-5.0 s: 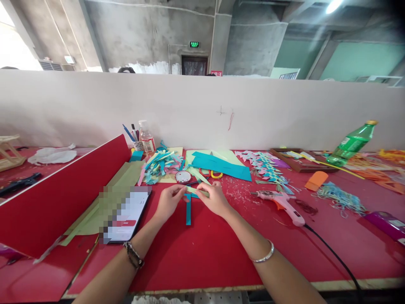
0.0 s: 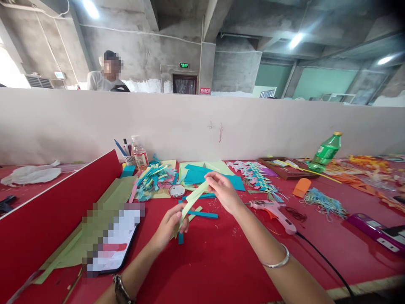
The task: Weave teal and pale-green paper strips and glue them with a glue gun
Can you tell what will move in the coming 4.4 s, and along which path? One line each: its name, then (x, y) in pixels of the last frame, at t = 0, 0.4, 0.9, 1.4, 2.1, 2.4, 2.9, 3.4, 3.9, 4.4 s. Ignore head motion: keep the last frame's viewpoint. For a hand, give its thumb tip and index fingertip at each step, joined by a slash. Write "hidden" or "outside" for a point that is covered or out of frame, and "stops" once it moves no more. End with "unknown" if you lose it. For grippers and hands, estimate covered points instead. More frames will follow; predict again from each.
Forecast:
long pale-green paper strip: (193, 198) (188, 219) (193, 215) (200, 210) (192, 227) (196, 221) (198, 215) stops
left hand: (184, 211)/(193, 215) (187, 207)/(200, 224) (190, 208)/(188, 228) (194, 216)/(192, 224) (196, 219)/(202, 232) (199, 224)/(201, 233) (196, 220)/(196, 230) (192, 216)/(192, 224) (192, 217)/(195, 219) (193, 214)/(192, 221)
right hand: (207, 179)/(205, 179) (200, 198)/(202, 200) (205, 202)/(204, 215) (212, 198)/(213, 208) (195, 214)/(198, 220) (200, 208)/(204, 217) (205, 207)/(205, 206) (199, 214)/(200, 219) (195, 215)/(195, 220) (196, 217)/(197, 217)

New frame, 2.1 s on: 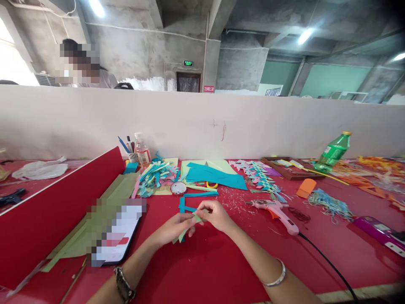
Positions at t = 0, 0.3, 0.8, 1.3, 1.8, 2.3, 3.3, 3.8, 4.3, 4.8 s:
long pale-green paper strip: (192, 223) (196, 218) (198, 212) (198, 213) (198, 212) (200, 213) (194, 207) (197, 198) (198, 192) (199, 188)
left hand: (196, 216)/(202, 228) (199, 221)/(201, 230) (196, 217)/(196, 227) (192, 213)/(192, 221) (193, 214)/(196, 216) (193, 211)/(193, 218) (189, 204)/(188, 210) (182, 199)/(182, 205) (179, 197)/(179, 201) (180, 197)/(181, 199)
right hand: (195, 211)/(198, 217) (200, 205)/(204, 214) (205, 205)/(205, 204) (199, 211)/(201, 216) (196, 212)/(196, 217) (196, 214)/(197, 214) (202, 206)/(203, 211) (211, 195)/(213, 198) (219, 187)/(218, 192) (220, 186)/(219, 192)

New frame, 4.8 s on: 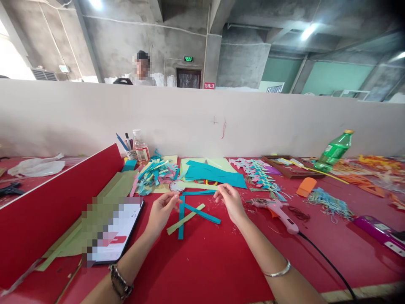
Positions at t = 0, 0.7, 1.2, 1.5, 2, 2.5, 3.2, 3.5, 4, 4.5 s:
long pale-green paper strip: (199, 187) (207, 188) (202, 190) stops
folded teal paper strip: (202, 214) (202, 214) (202, 214) (202, 214) (202, 214) (202, 214) (201, 214) (201, 208) (206, 203) (200, 193)
left hand: (179, 195)/(181, 197) (189, 219)/(186, 213) (185, 220)/(186, 217) (185, 218)/(186, 213) (183, 217)/(188, 212) unknown
right hand: (220, 185)/(219, 190) (214, 191)/(214, 191) (202, 207)/(200, 206) (212, 194)/(209, 191) (208, 202)/(203, 196) (208, 201)/(204, 197) (204, 218)/(196, 210) (205, 212)/(197, 205) (207, 200)/(211, 198) (212, 194)/(207, 193)

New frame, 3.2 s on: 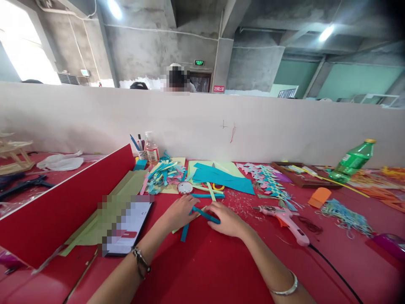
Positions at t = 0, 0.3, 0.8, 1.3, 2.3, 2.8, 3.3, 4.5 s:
long pale-green paper strip: (211, 192) (211, 192) (211, 192) (211, 192) (217, 194) (229, 181) (207, 205) (204, 214)
folded teal paper strip: (208, 216) (208, 211) (213, 206) (208, 196) (200, 188) (203, 188) (206, 197) (207, 194)
left hand: (197, 212)/(200, 205) (201, 210)/(204, 201) (214, 220)/(210, 207) (204, 206)/(204, 210) (190, 194)/(193, 201) (190, 195)/(190, 196) (203, 207)/(206, 207) (194, 203)/(197, 202)
right hand: (210, 221)/(203, 212) (211, 214)/(204, 208) (215, 203)/(218, 202) (219, 198)/(214, 196) (218, 202)/(213, 202) (226, 191)/(223, 193) (210, 201)/(206, 207) (218, 197)/(214, 208)

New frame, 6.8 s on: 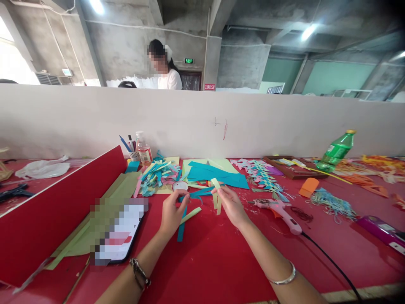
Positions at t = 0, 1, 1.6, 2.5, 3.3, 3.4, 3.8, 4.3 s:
long pale-green paper strip: (217, 195) (206, 198) (201, 202) (212, 228) (208, 234) (207, 234) (201, 231) (200, 232)
folded teal paper strip: (201, 193) (211, 186) (204, 186) (205, 187) (217, 190) (217, 190) (221, 195) (221, 194)
left hand: (188, 196)/(188, 198) (194, 199)/(198, 193) (192, 198)/(189, 188) (196, 198)/(192, 191) (203, 204)/(198, 197) stops
right hand: (219, 190)/(212, 193) (206, 198)/(203, 206) (202, 199)/(202, 195) (196, 204)/(197, 216) (205, 196)/(207, 203) (206, 195)/(206, 200) (209, 193)/(210, 194) (207, 196)/(207, 193)

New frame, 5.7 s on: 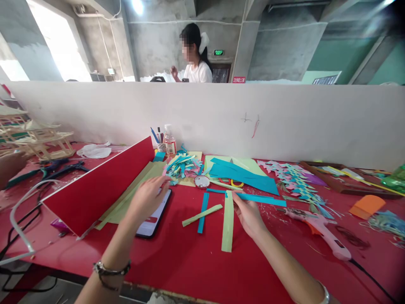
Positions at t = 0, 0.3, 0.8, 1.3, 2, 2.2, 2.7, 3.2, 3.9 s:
long pale-green paper strip: (228, 222) (227, 224) (225, 227) (223, 230) (230, 231) (229, 230) (229, 229) (225, 230) (228, 235)
left hand: (170, 188)/(175, 186) (165, 194)/(171, 189) (229, 202)/(225, 205) (228, 205)/(228, 218) (229, 203)/(228, 210) (228, 202)/(227, 210) (227, 203)/(227, 209) (227, 203)/(224, 212) (227, 204)/(224, 214)
right hand: (233, 194)/(232, 194) (232, 194)/(232, 195) (229, 196)/(228, 197) (230, 196)/(230, 198) (231, 195)/(230, 198) (230, 196)/(230, 199) (229, 196)/(232, 200) (228, 197)/(230, 201) (227, 198)/(227, 200)

